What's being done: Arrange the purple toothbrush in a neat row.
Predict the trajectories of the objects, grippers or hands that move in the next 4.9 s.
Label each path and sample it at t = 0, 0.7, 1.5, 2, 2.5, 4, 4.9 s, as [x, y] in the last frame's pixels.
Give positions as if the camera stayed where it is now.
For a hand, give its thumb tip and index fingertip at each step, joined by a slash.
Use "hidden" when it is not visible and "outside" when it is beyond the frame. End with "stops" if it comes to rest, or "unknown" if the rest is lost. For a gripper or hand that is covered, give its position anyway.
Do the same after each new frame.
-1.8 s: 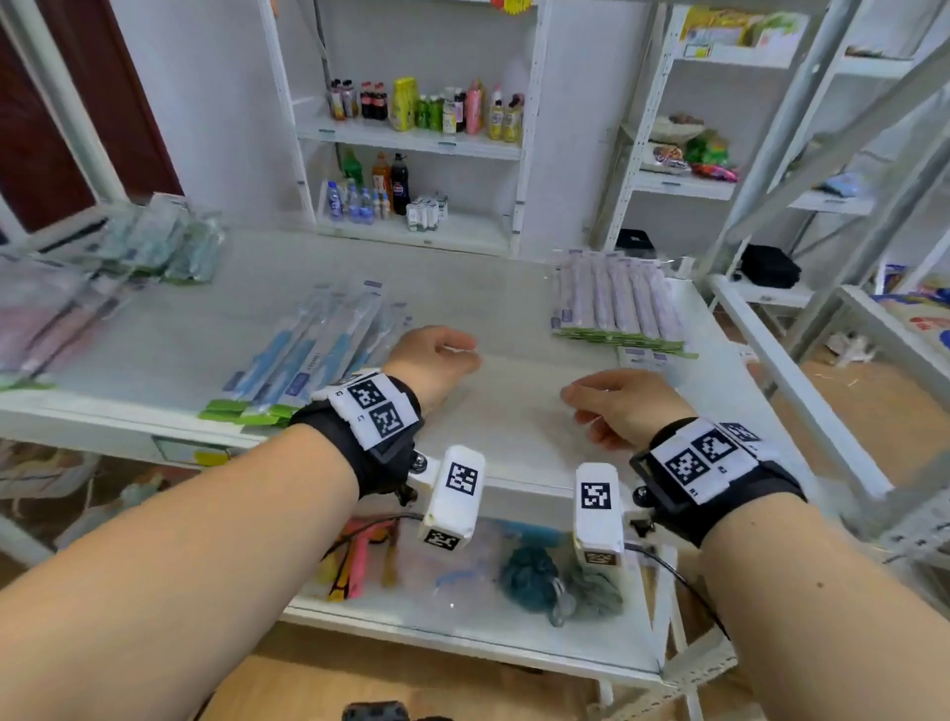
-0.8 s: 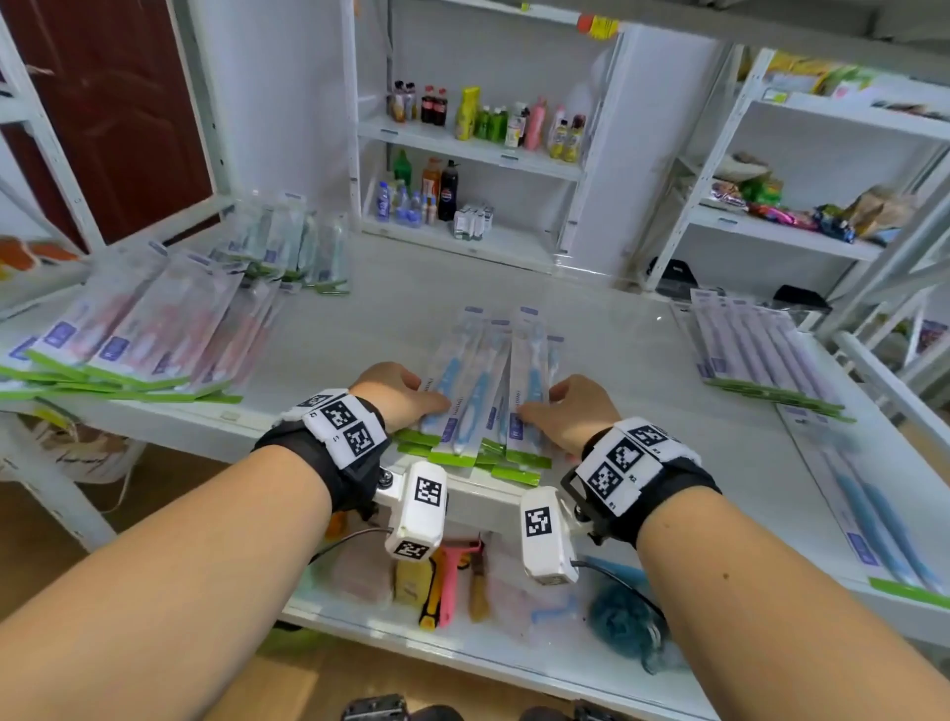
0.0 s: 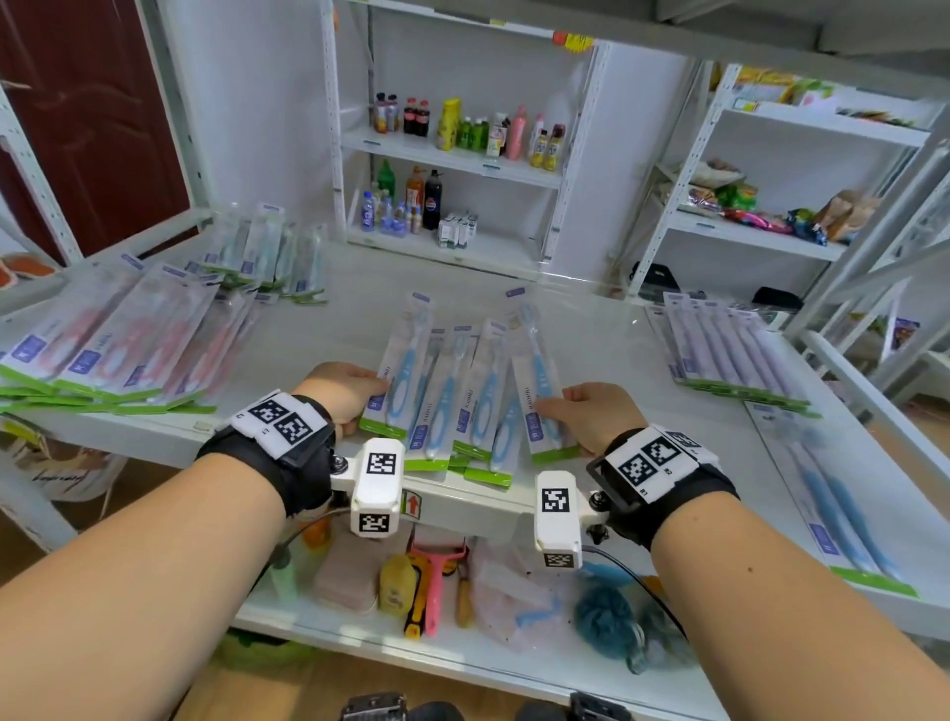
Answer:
blue toothbrush pack: [402, 364] [613, 361] [736, 460] [743, 466] [748, 474] [760, 459] [762, 479]
blue toothbrush pack: [539, 375] [684, 396] [788, 483] [782, 481] [782, 489] [789, 486] [793, 483]
left hand: [384, 385]/[387, 393] [580, 387]/[591, 393] [714, 473]/[728, 472] [725, 484]/[738, 476] [740, 494]/[741, 475] [841, 571]/[817, 494] [818, 502]/[795, 451]
right hand: [534, 399]/[546, 419] [689, 435]/[705, 402] [800, 503]/[802, 475] [801, 503]/[802, 494] [830, 495]/[818, 481] [835, 530]/[837, 480] [840, 500]/[840, 462]

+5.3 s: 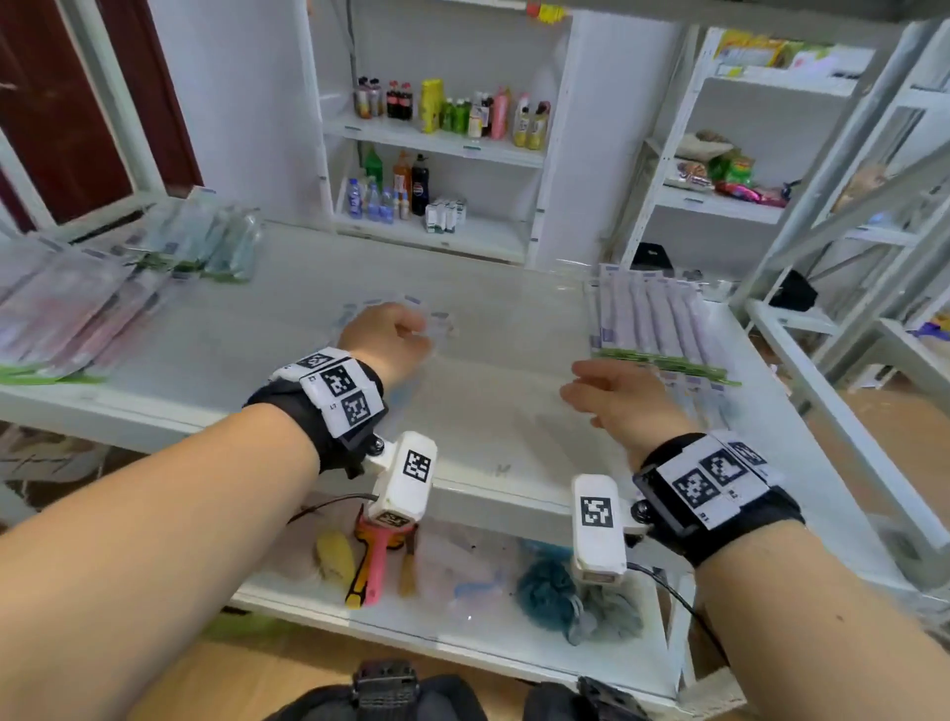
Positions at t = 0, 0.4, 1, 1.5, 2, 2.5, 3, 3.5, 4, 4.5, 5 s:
blue toothbrush pack: [311, 365] [311, 365] [304, 358] [296, 356] [301, 333] [509, 361] [580, 416] [603, 432] [607, 428] [614, 415] [631, 420]
blue toothbrush pack: [402, 382] [402, 382] [404, 379] [434, 366] [509, 363] [619, 419] [632, 438] [634, 442] [633, 442] [637, 440] [655, 445]
left hand: [427, 340]/[427, 328] [328, 374]/[290, 366] [300, 387]/[278, 369] [295, 387]/[273, 398] [279, 340]/[269, 331] [486, 389]/[500, 371] [556, 458]/[574, 430] [590, 474]/[598, 444] [642, 503]/[627, 416] [655, 521]/[652, 443] [674, 526]/[670, 447]
right hand: [557, 387]/[567, 366] [398, 375]/[432, 371] [394, 390]/[409, 412] [418, 377]/[430, 396] [502, 383]/[511, 396] [611, 432]/[632, 401] [630, 448]/[653, 416] [659, 444]/[669, 426] [700, 457]/[727, 425] [680, 482]/[715, 436] [693, 485]/[730, 441]

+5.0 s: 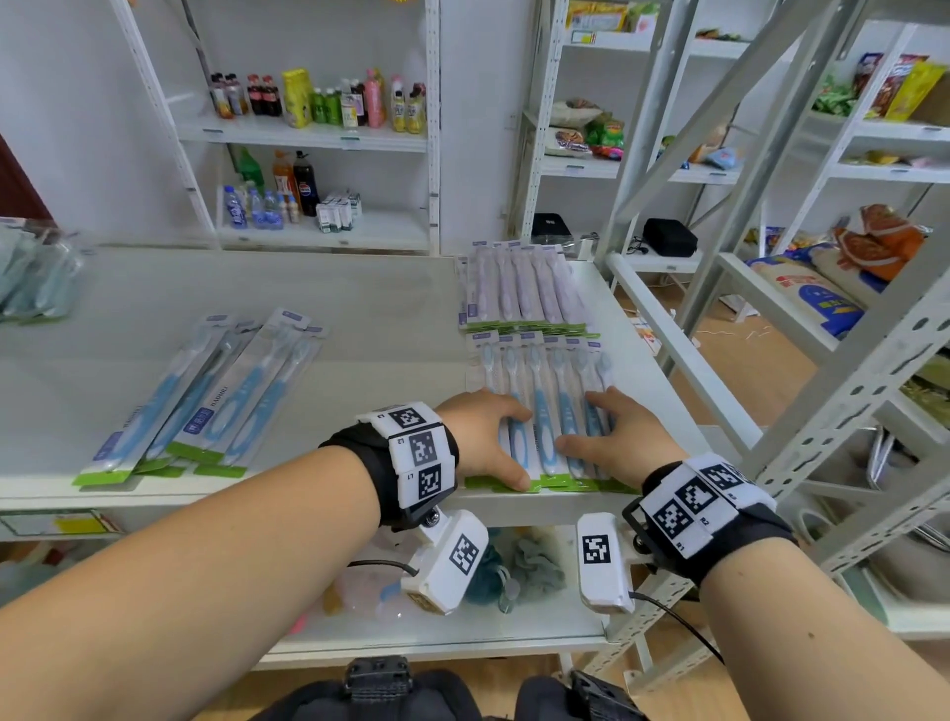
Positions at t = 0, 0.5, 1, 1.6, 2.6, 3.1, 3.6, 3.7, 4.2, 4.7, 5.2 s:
blue toothbrush pack: [156, 400] [156, 400] [156, 400] [126, 377] [79, 374] [246, 333] [445, 386] [449, 390] [462, 405] [464, 411] [467, 416]
blue toothbrush pack: [237, 387] [237, 387] [237, 387] [238, 371] [305, 357] [442, 320] [621, 360] [628, 369] [624, 388] [614, 406] [610, 414]
left hand: [531, 484]/[528, 408] [482, 425]/[480, 379] [188, 400]/[182, 369] [116, 416]/[115, 421] [72, 394]/[87, 402] [253, 371]/[247, 371] [441, 418]/[444, 420] [444, 419]/[445, 422] [447, 427]/[449, 417] [457, 432]/[446, 406] [456, 412]/[447, 385]
right hand: [551, 440]/[586, 390] [520, 413]/[545, 367] [269, 398]/[306, 371] [188, 420]/[283, 391] [311, 374]/[324, 374] [458, 348]/[443, 353] [635, 401]/[634, 390] [643, 407]/[645, 396] [637, 415]/[636, 413] [627, 419]/[629, 415] [624, 418]/[620, 409]

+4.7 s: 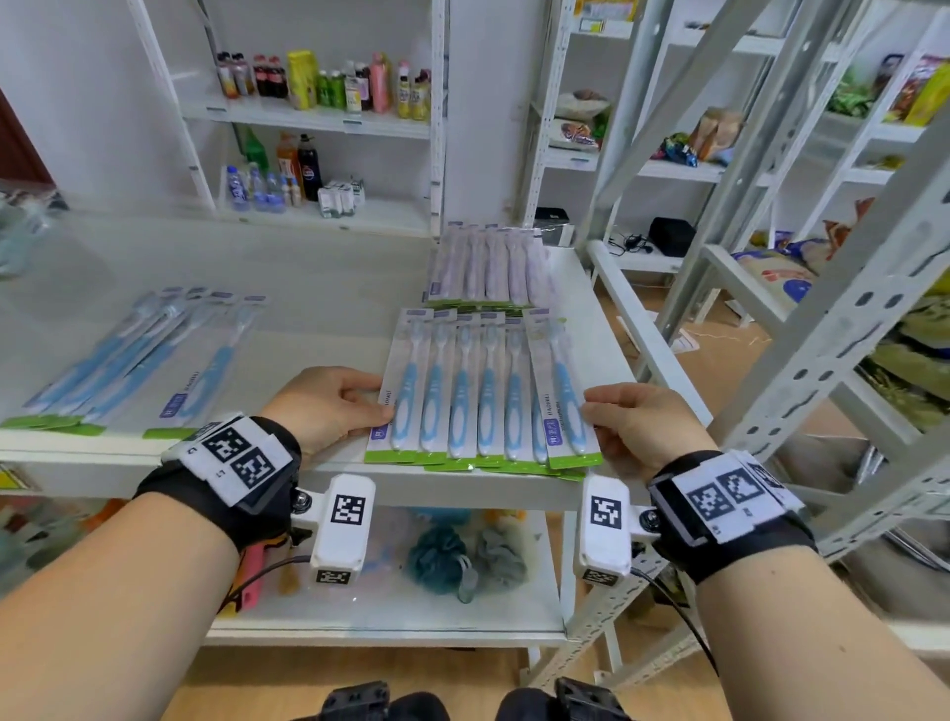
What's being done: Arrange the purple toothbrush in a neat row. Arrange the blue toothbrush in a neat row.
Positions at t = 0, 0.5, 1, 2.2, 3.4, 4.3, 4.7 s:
blue toothbrush pack: [404, 385] [404, 390] [412, 365] [407, 348] [329, 369] hidden hidden
blue toothbrush pack: [211, 369] [211, 369] [211, 369] [211, 369] [206, 360] [244, 326] [300, 285]
blue toothbrush pack: [89, 360] [89, 360] [89, 360] [89, 360] [93, 349] [77, 337] [125, 275]
left hand: [395, 406]/[389, 380] [394, 386]/[389, 358] [489, 477]/[503, 389] [486, 437]/[492, 372] [71, 394]/[56, 378] [58, 395]/[4, 391] [76, 311]/[81, 301]
right hand: [577, 404]/[580, 399] [573, 401]/[571, 393] [538, 391]/[569, 372] [536, 393]/[567, 373] [142, 399]/[204, 391] [229, 353]/[258, 379] [318, 332]/[312, 331]

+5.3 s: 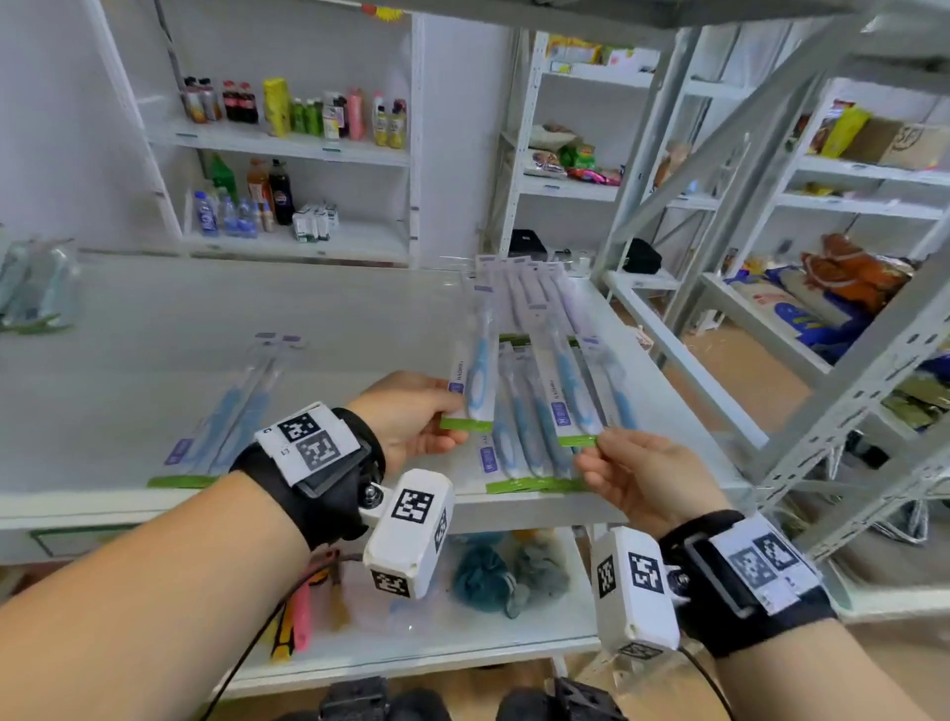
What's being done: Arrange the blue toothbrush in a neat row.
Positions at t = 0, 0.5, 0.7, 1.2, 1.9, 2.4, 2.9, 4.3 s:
blue toothbrush pack: [564, 373] [611, 406] [612, 408] [610, 410] [599, 409] [597, 411] [598, 402] [598, 402]
blue toothbrush pack: [477, 358] [570, 390] [582, 395] [586, 405] [584, 408] [581, 408] [573, 411] [575, 399]
blue toothbrush pack: [220, 413] [220, 413] [220, 413] [220, 413] [220, 413] [220, 413] [220, 413] [196, 404]
left hand: [460, 403]/[468, 403] [554, 436]/[568, 433] [569, 442]/[581, 439] [583, 452]/[575, 415] [580, 441]/[575, 442] [605, 447]/[583, 423] [580, 424]/[553, 381] [188, 453]/[159, 444]
right hand: [597, 432]/[591, 437] [636, 461]/[629, 464] [636, 464]/[629, 468] [644, 458]/[651, 482] [602, 430]/[605, 396] [605, 434]/[603, 399] [600, 418]/[599, 384] [193, 463]/[252, 422]

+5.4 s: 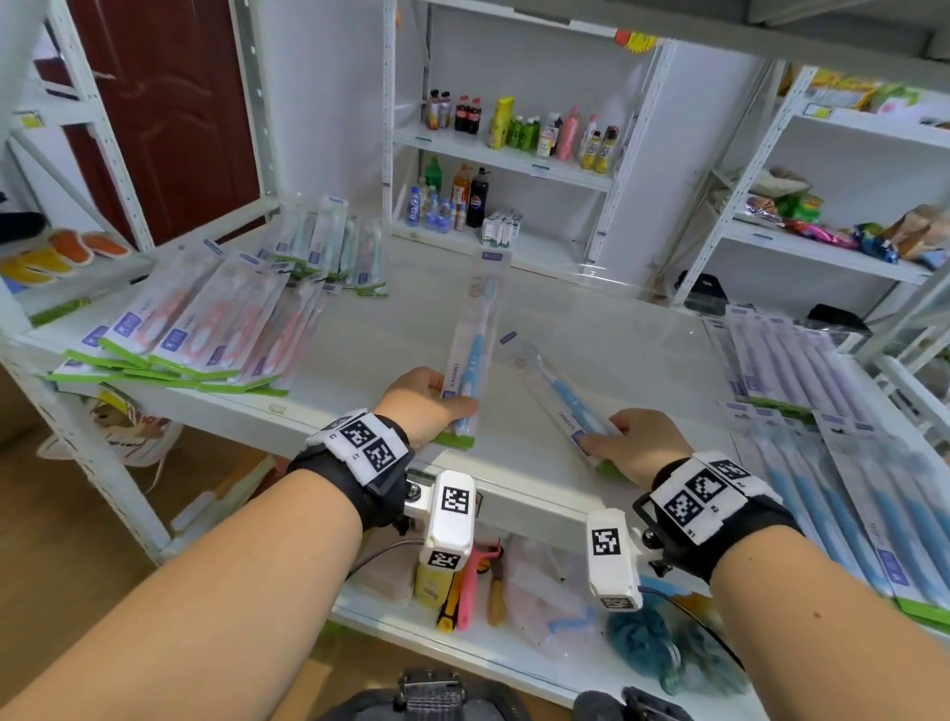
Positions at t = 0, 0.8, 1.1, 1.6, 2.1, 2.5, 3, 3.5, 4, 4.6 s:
blue toothbrush pack: [943, 523] [943, 523] [943, 523] [943, 523] [943, 523] [943, 523] [942, 525] [904, 519] stops
blue toothbrush pack: [901, 513] [901, 513] [901, 513] [901, 513] [901, 513] [901, 513] [908, 521] [870, 514] stops
blue toothbrush pack: [868, 508] [868, 508] [868, 508] [868, 508] [868, 508] [868, 508] [871, 510] [851, 510] stops
blue toothbrush pack: [472, 354] [657, 380] [720, 411] [805, 452] [853, 468] [885, 500] [891, 505] [907, 513] [919, 521] [901, 517]
blue toothbrush pack: [564, 400] [776, 402] [872, 444] [894, 488] [898, 502] [898, 514] [901, 513] [882, 512] stops
left hand: [478, 402]/[459, 394] [608, 403]/[624, 403] [647, 432]/[672, 422] [717, 474]/[751, 468] [769, 487]/[800, 485] [820, 534]/[838, 514] [849, 545]/[823, 478] [857, 537]/[838, 507] [864, 538]/[857, 517] [830, 504]/[824, 499]
right hand: [577, 437]/[599, 446] [788, 462]/[775, 455] [888, 520]/[865, 497] [927, 559]/[919, 562] [923, 564]/[905, 568] [919, 574]/[907, 602] outside [937, 547]/outside [936, 550]/[943, 518] [938, 548]/[941, 523]

